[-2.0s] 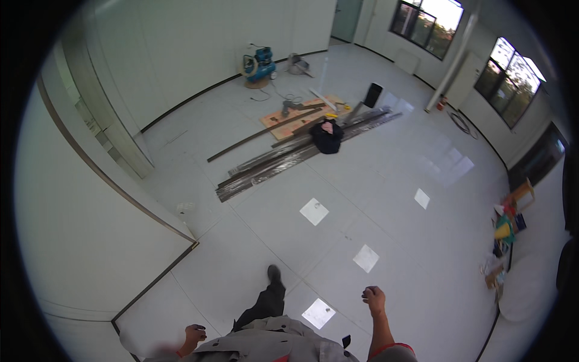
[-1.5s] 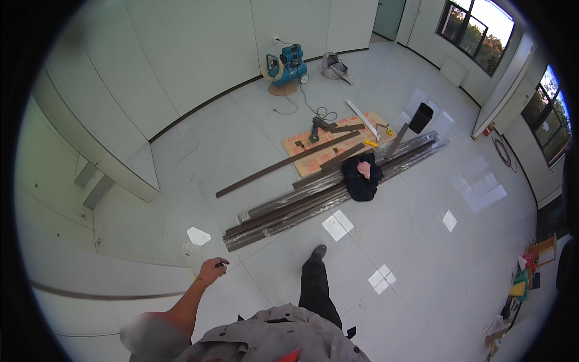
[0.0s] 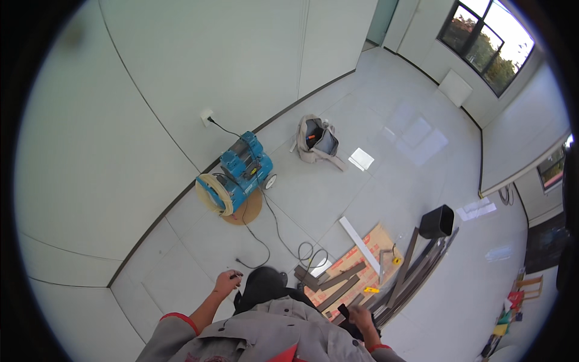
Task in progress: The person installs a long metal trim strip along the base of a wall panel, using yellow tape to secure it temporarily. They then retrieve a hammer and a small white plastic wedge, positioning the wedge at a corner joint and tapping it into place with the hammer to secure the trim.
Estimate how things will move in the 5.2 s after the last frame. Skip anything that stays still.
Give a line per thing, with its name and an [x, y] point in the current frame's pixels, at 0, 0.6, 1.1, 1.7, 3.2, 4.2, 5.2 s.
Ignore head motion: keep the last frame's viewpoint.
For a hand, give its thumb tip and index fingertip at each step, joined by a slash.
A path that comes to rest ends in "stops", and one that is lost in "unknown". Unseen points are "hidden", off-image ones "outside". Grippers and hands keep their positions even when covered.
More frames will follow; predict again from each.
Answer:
claw hammer with orange and blue handle: [311, 138] [311, 138] [311, 138] [333, 133] hidden outside outside
small black pen-like tool: [235, 276] [306, 167] [328, 180] [331, 178] [354, 300] hidden hidden
left hand: [239, 279]/[241, 276] [310, 166]/[311, 168] [333, 178]/[333, 180] [335, 177]/[334, 177] [353, 298]/[354, 297] outside outside
right hand: [350, 312]/[349, 314] [384, 179]/[384, 182] [328, 143]/[327, 145] [331, 140]/[330, 144] [256, 226]/[260, 214] outside outside

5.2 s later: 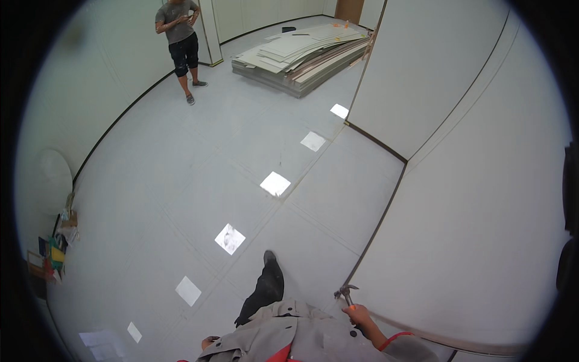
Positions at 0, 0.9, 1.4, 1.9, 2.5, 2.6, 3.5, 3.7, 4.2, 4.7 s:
claw hammer with orange and blue handle: [351, 306] [352, 96] [348, 65] [365, 44] [393, 60] [398, 62] [413, 93] [413, 97] stops
small black pen-like tool: hidden hidden [287, 47] [327, 41] [358, 40] [361, 42] [402, 79] [405, 84] [410, 90] [410, 93]
left hand: [216, 339]/[216, 337] [251, 131]/[250, 132] [289, 48]/[290, 49] [309, 55]/[308, 57] [358, 40]/[359, 41] [361, 43]/[361, 44] [402, 80]/[403, 81] [405, 85]/[405, 86] [410, 90]/[411, 91] [410, 93]/[410, 95]
right hand: [342, 310]/[348, 315] [348, 117]/[354, 122] [341, 79]/[345, 86] [358, 54]/[359, 59] [389, 70]/[387, 73] [395, 72]/[393, 75] [408, 100]/[408, 102] [407, 103]/[407, 106] [407, 107]/[408, 109] [417, 109]/[417, 111]

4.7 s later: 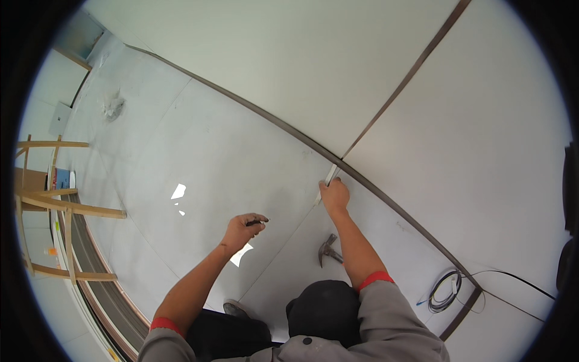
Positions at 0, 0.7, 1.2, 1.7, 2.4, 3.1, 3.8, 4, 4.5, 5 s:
claw hammer with orange and blue handle: [337, 257] [337, 257] [337, 257] [337, 257] [337, 257] [337, 257] [337, 257] [349, 265] [340, 246] [339, 234]
small black pen-like tool: [255, 223] [269, 230] [281, 228] [286, 227] [306, 207] [311, 210] [313, 208] [316, 209] stops
left hand: [263, 227]/[266, 223] [275, 235]/[278, 231] [289, 232]/[289, 228] [293, 231]/[293, 228] [313, 207]/[313, 206] [315, 207]/[315, 205] [317, 208]/[316, 206] [319, 209]/[319, 207] stops
right hand: [320, 183]/[332, 186] [328, 180]/[326, 183] [332, 178]/[332, 180] [332, 179]/[333, 181] [333, 178]/[333, 180] [333, 178]/[334, 180] [339, 231]/[348, 225] [345, 279]/[352, 268] [341, 255]/[344, 251] [340, 238]/[341, 237]

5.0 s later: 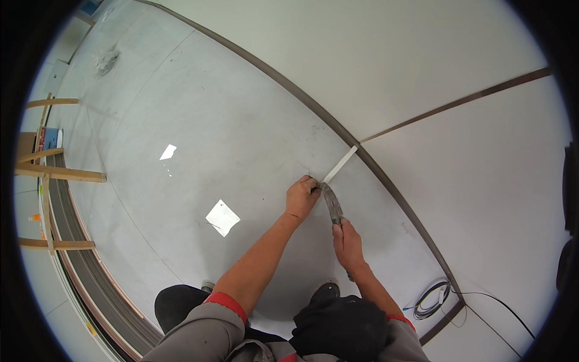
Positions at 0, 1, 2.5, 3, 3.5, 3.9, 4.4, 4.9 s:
claw hammer with orange and blue handle: [338, 225] [339, 228] [346, 243] [340, 232] [341, 231] [340, 231] [345, 236] [345, 263]
right hand: [335, 227]/[336, 225] [335, 231]/[337, 228] [339, 241]/[339, 240] [335, 230]/[337, 229] [336, 231]/[338, 230] [335, 232]/[337, 226] [341, 235]/[341, 232] [340, 263]/[339, 261]

